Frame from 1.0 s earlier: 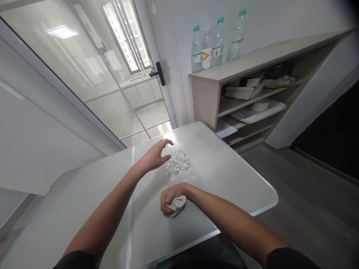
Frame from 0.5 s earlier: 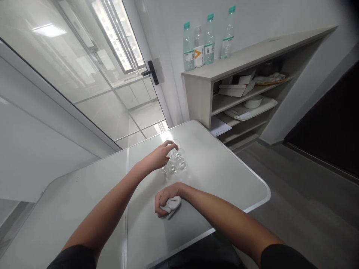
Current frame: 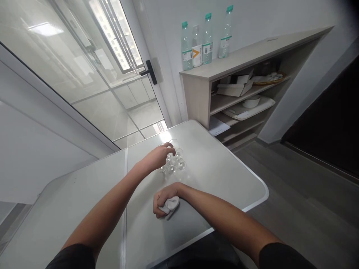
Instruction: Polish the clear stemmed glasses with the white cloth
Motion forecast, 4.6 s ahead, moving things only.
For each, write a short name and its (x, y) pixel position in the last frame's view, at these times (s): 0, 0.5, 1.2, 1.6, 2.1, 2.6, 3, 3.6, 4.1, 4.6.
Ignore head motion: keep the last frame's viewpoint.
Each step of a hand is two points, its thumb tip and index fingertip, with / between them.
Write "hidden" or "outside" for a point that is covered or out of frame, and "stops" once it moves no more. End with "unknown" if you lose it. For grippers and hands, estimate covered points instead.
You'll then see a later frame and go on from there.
cluster of clear stemmed glasses: (172, 162) (172, 162) (162, 165) (153, 170) (141, 175) (128, 182) (109, 192) (90, 210) stops
left hand: (165, 158)/(175, 157) (163, 158)/(173, 158) (156, 163)/(162, 163) (147, 169)/(150, 168) (136, 175)/(139, 174) (122, 182)/(125, 181) (100, 193)/(104, 190) (81, 210)/(86, 205) (82, 211)/(86, 206) (82, 211)/(86, 201)

